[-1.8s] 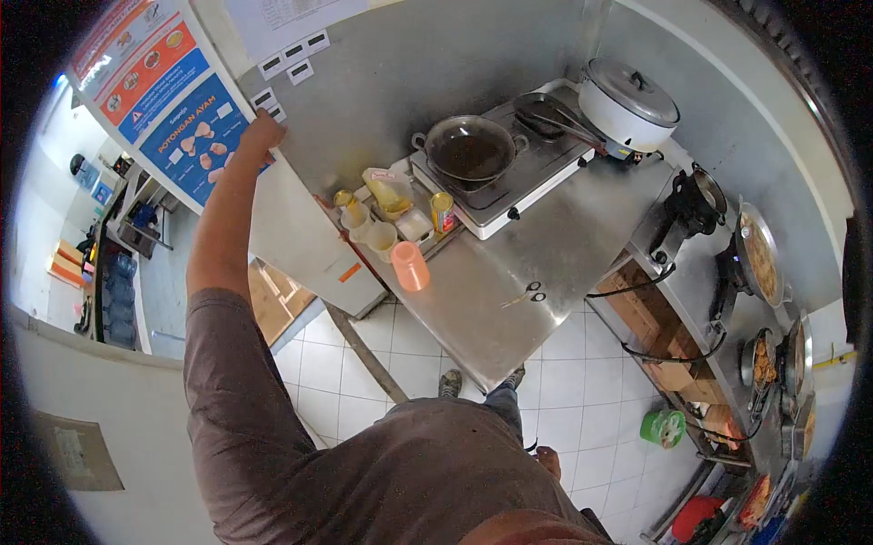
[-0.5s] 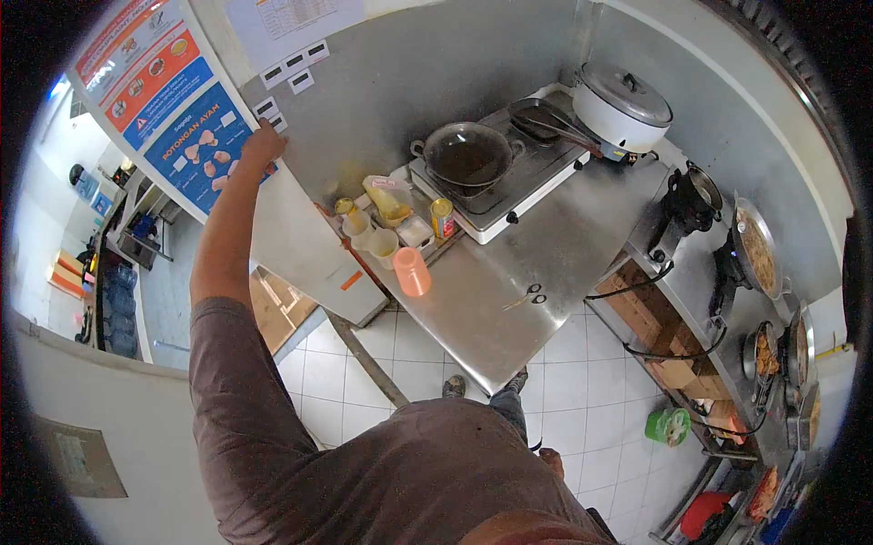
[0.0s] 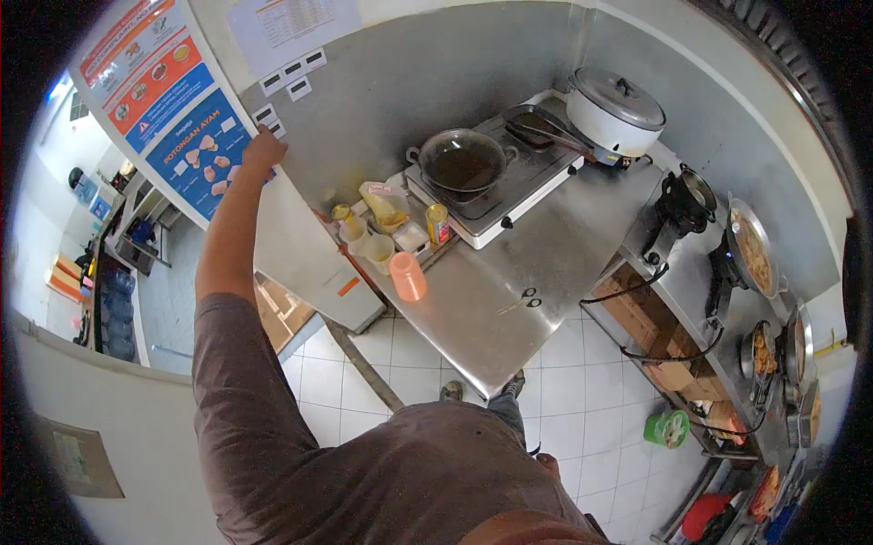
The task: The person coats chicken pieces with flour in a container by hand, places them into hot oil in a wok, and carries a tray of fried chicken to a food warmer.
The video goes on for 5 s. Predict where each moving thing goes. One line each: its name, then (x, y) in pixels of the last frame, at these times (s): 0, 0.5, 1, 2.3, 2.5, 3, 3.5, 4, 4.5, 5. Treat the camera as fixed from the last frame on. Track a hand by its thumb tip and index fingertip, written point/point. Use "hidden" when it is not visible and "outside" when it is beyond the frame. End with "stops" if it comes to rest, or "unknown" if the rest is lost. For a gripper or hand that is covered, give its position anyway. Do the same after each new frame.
steel tray of fried chicken bites: hidden hidden hidden (777, 486) (777, 486) (777, 486) (777, 486) (779, 485) (796, 477) (797, 472)
left hand: (283, 143)/(260, 131) (389, 223)/(389, 205) (596, 453)/(620, 433) (656, 435)/(654, 433) (713, 457)/(709, 457) (756, 481)/(751, 482) (786, 482)/(782, 484) (772, 485)/(769, 486) (789, 474)/(787, 474) (787, 474)/(787, 475)
right hand: (537, 456)/(536, 454) (539, 463)/(538, 462) (628, 437)/(614, 420) outside outside outside outside (729, 528)/(725, 528) (731, 537)/(727, 538) outside

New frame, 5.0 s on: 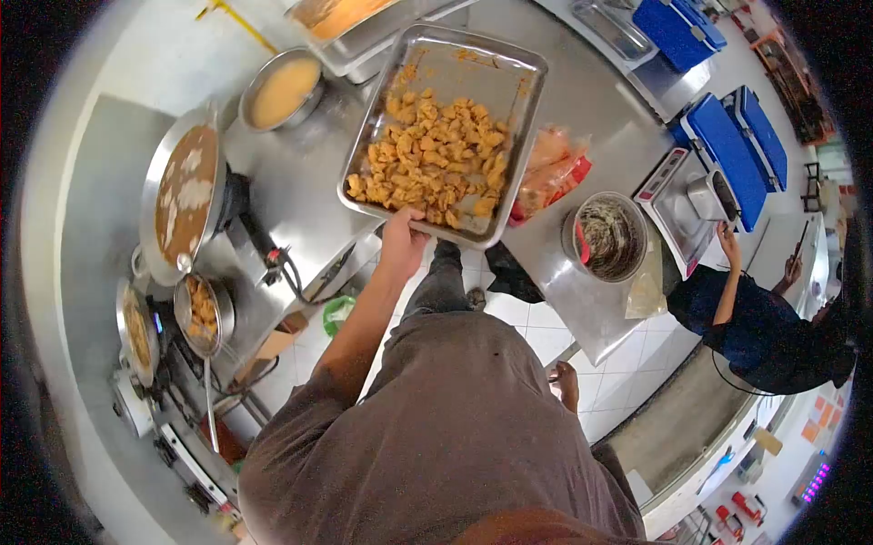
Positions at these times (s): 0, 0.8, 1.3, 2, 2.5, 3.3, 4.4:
steel tray of fried chicken bites: (443, 134) (392, 285) (561, 476) (680, 468) (749, 418) (816, 285) (814, 145)
left hand: (414, 210)/(416, 213) (343, 338)/(342, 338) (518, 433)/(517, 430) (664, 396)/(657, 391) (747, 371)/(743, 371) (743, 275)/(738, 276) (772, 159)/(772, 162)
right hand: (558, 365)/(555, 363) (497, 406)/(499, 398) (582, 520)/(580, 503) (645, 507)/(649, 500) (725, 459)/(724, 456) (810, 318)/(807, 314) (820, 171)/(817, 171)

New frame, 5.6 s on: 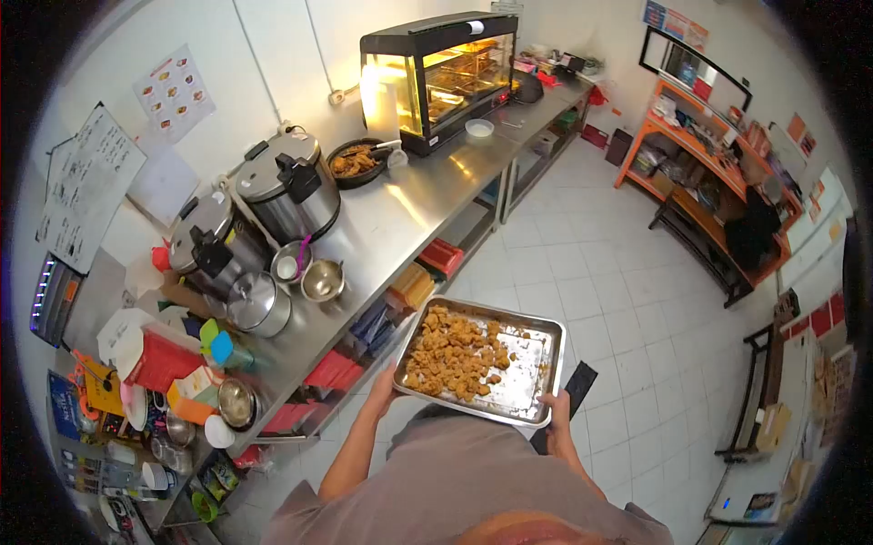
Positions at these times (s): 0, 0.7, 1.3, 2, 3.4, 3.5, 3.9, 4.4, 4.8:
steel tray of fried chicken bites: (480, 361) (401, 226) (402, 223) (409, 201) stops
food warmer sliding glass door: (486, 71) (486, 71) (486, 71) (486, 76) (444, 95) stops
left hand: (389, 355)/(407, 365) (382, 250)/(388, 261) (400, 239)/(401, 253) (542, 166)/(542, 174) (543, 179)/(544, 188) (541, 180)/(542, 188) (536, 187)/(537, 195) (536, 192)/(538, 201) (529, 180)/(529, 188)
right hand: (543, 397)/(540, 386) (548, 197)/(543, 200) (529, 92)/(526, 94) (506, 65)/(509, 59) (498, 44)/(496, 45) (497, 42)/(496, 45) (495, 46)/(495, 48) (504, 51)/(503, 55) (501, 48)/(498, 55)

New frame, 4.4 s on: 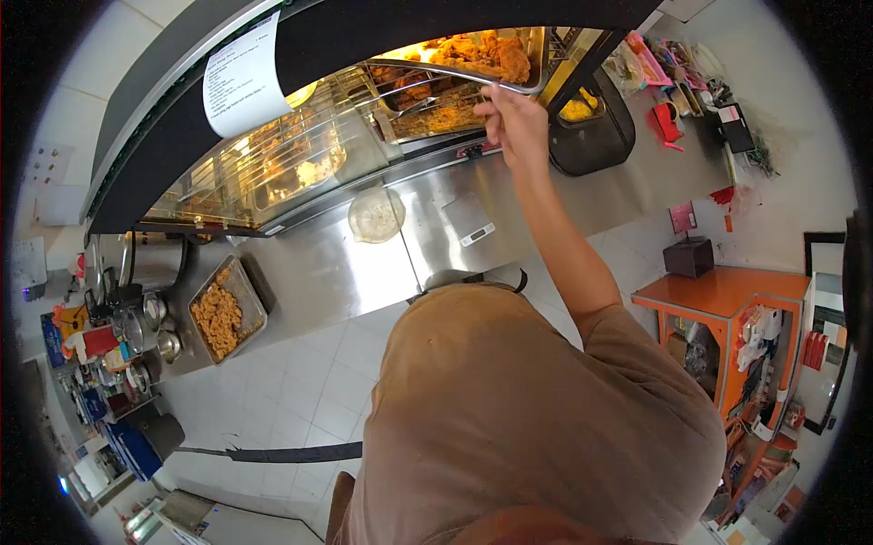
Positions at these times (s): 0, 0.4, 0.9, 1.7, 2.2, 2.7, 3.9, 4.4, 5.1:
steel tray with sparse fried pieces and crumbs: (464, 54) (461, 60) (494, 115) (427, 319) (351, 325) (332, 303) (319, 270) stops
clear plastic glove: (237, 234) (237, 234) (237, 234) (237, 234) (237, 234) (237, 234) (237, 234) (231, 240) (222, 249)
left hand: (381, 371)/(384, 372) (375, 361)/(377, 360) (398, 382)/(399, 382) (335, 420)/(340, 418) (322, 436)/(329, 432) (275, 354)/(286, 351) (276, 327)/(282, 330) (287, 322)/(286, 325) (243, 345)/(246, 341)
right hand: (498, 90)/(492, 98) (530, 55)/(519, 64) (527, 181)/(534, 194) (491, 368)/(487, 363) (403, 357)/(405, 353) (378, 328)/(386, 328) (367, 263)/(369, 254) (339, 264)/(338, 258) (236, 258)/(232, 245)

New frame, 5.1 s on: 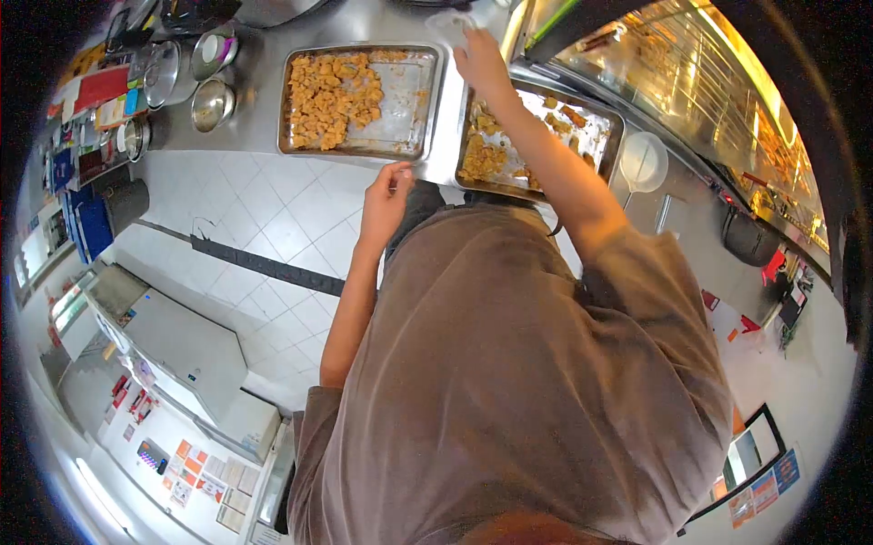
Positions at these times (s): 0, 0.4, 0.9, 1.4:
clear plastic glove: (449, 27) (459, 104) (557, 120) (542, 140)
left hand: (408, 173)/(409, 166) (446, 109)/(445, 111) (541, 169)/(535, 161) (541, 168)/(535, 159)
right hand: (457, 51)/(460, 31) (495, 155)/(492, 123) (568, 115)/(550, 93) (528, 164)/(525, 149)

